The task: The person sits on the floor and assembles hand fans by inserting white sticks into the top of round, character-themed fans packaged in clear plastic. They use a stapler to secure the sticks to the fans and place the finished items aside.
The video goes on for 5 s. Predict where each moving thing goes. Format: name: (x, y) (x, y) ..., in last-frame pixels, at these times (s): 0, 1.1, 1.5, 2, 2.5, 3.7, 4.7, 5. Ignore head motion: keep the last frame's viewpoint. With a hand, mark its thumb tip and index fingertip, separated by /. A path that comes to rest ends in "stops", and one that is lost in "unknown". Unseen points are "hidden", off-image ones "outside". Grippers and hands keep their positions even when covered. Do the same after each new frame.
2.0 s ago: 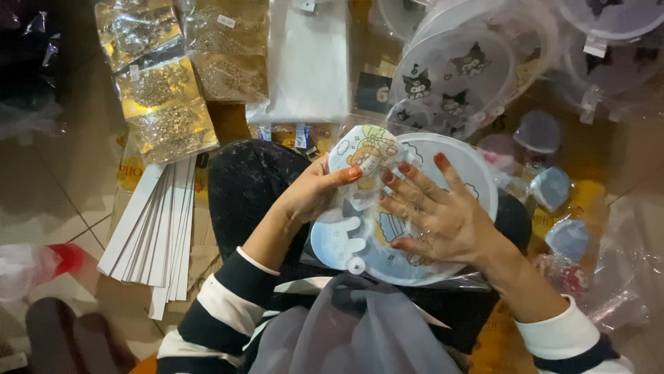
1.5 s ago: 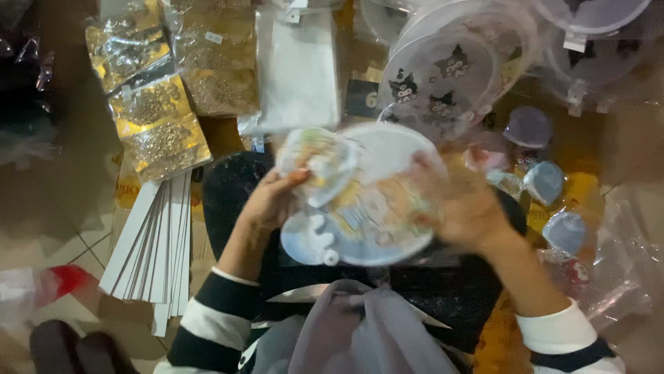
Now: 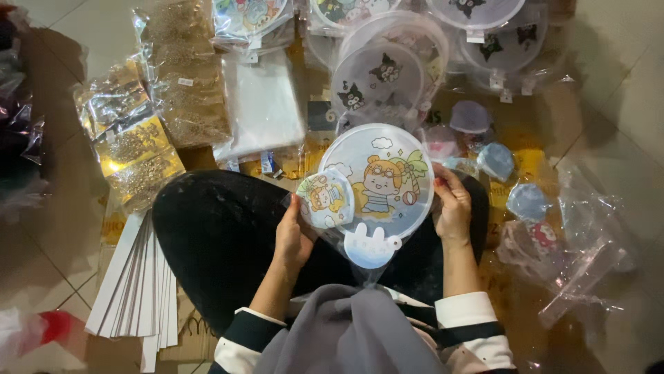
round blue cartoon-girl fan in clear plastic bag: (371, 189) (489, 91) (466, 63) (423, 85) (381, 108) stops
bunch of white strips: (117, 268) (117, 268) (117, 268) (117, 268) (117, 268) (127, 273) (64, 361) (22, 214)
left hand: (296, 191)/(314, 189) (333, 225)/(345, 218) (329, 217)/(338, 208) (329, 215)/(339, 205) (330, 214)/(340, 205) (137, 269)/(121, 263) (78, 370)/(77, 344) (19, 328)/(9, 299)
right hand: (436, 182)/(437, 169) (500, 155)/(505, 146) (520, 91)/(516, 71) (488, 62)/(483, 54) (443, 72)/(459, 49) (356, 177)/(353, 175) stops

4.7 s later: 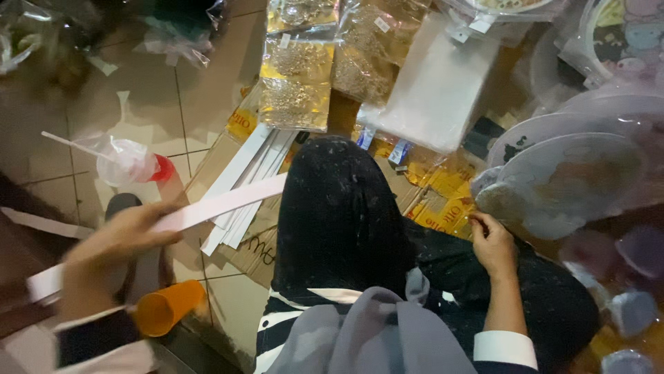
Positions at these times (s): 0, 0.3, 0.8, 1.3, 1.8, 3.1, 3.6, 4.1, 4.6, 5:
bunch of white strips: (171, 221) (219, 115) (436, 171) (435, 168) (436, 169) (424, 153) (433, 167) stops
left hand: (178, 237)/(183, 212) (178, 221)/(179, 186) (444, 185)/(436, 179) (435, 193)/(426, 185) (434, 190)/(427, 183) (427, 173)/(405, 154) (435, 176)/(425, 186) (425, 165)/(428, 173) (428, 165)/(419, 166) (426, 168)/(413, 165)
right hand: (474, 223)/(470, 217) (472, 221)/(468, 214) (471, 211)/(461, 202) (439, 217)/(442, 214) (451, 216)/(454, 205) (479, 216)/(478, 211) (437, 222)/(432, 216) (433, 221)/(438, 215) (434, 220)/(440, 209) (442, 216)/(448, 208)

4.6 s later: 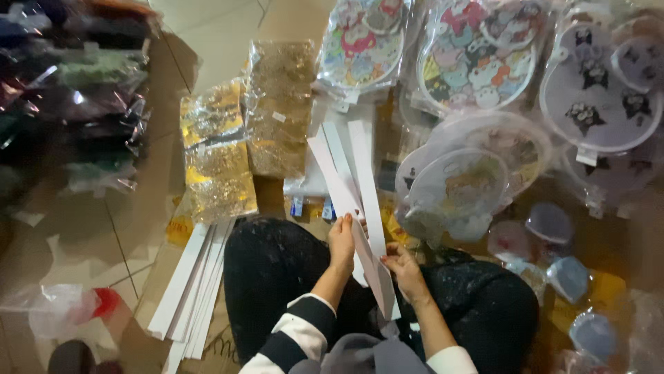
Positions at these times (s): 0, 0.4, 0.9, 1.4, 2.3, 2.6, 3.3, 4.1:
left hand: (354, 215)/(350, 217) (354, 217)/(346, 218) (345, 218)/(333, 213) (357, 215)/(354, 212) stops
right hand: (378, 260)/(379, 249) (381, 255)/(384, 246) (373, 247)/(373, 236) (379, 240)/(378, 230) (380, 251)/(385, 241) (381, 254)/(387, 242) (380, 242)/(389, 228) (384, 240)/(387, 233)

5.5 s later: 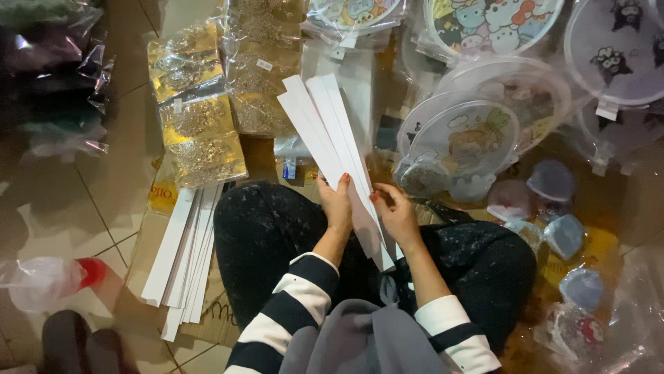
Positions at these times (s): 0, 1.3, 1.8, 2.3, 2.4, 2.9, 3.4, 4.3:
bunch of white strips: (340, 171) (350, 173) (347, 173) (353, 173) (353, 172) (350, 170) (352, 174) (364, 155)
single white strip: hidden hidden (388, 150) (383, 133) (384, 128) (396, 125) (411, 129) (365, 223)
left hand: (348, 173)/(334, 173) (344, 173)/(341, 174) (342, 174)/(337, 172) (352, 172)/(347, 174) (352, 172)/(346, 173) (341, 174)/(333, 173) (351, 178)/(335, 172) (358, 166)/(373, 166)
right hand: (372, 197)/(374, 184) (381, 195)/(382, 186) (390, 196)/(391, 189) (364, 189)/(368, 193) (362, 193)/(369, 195) (384, 190)/(390, 193) (386, 190)/(389, 186) (353, 247)/(345, 249)

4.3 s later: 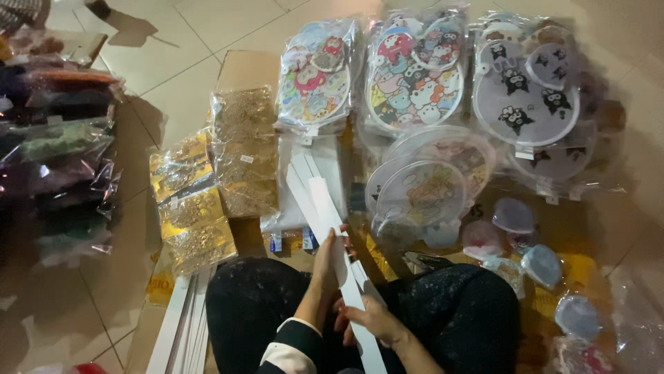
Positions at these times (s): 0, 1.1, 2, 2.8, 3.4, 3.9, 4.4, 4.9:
round blue cartoon-girl fan in clear plastic bag: (420, 203) (420, 203) (420, 203) (420, 203) (420, 203) (420, 203) (416, 212) (512, 211)
bunch of white strips: (327, 218) (314, 193) stops
single white strip: (348, 280) (332, 262) (325, 265) (335, 216) (336, 199) (298, 181) (303, 186) (303, 190)
left hand: (333, 229)/(347, 227) (278, 192)/(282, 185) (265, 195)/(262, 187) (345, 234)/(346, 226) (346, 229)/(348, 216) (326, 215)/(324, 202) (322, 218)/(320, 203) (323, 222)/(321, 210)
right hand: (340, 307)/(335, 310) (397, 331)/(393, 336) (394, 337)/(388, 332) (370, 301)/(362, 295) (369, 286)/(370, 280) (437, 229)/(447, 215) (456, 213)/(461, 207) (562, 241)/(554, 237)

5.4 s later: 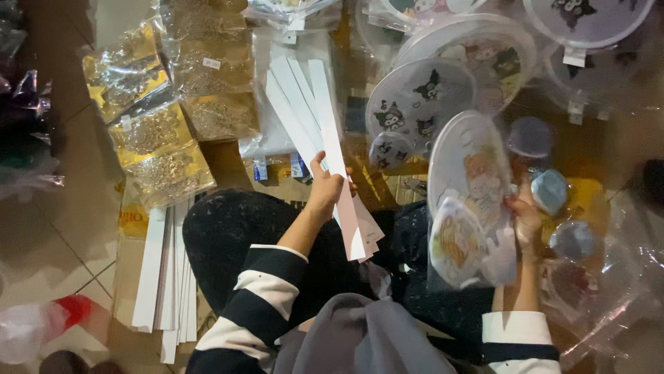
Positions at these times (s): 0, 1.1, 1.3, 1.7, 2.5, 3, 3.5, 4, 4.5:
round blue cartoon-girl fan in clear plastic bag: (472, 197) (384, 217) (385, 215) (384, 214) (381, 217) stops
single white strip: (335, 158) (346, 122) (351, 116) (345, 108) (342, 113) stops
left hand: (339, 181)/(323, 154) (354, 161)/(356, 154) (353, 164)/(359, 155) (349, 152)/(356, 144) (351, 157)/(354, 153) stops
right hand: (506, 198)/(522, 162) (437, 169)/(436, 162) (436, 161)/(437, 153) (436, 164)/(433, 153) (431, 168)/(428, 160) (425, 169)/(429, 157) stops

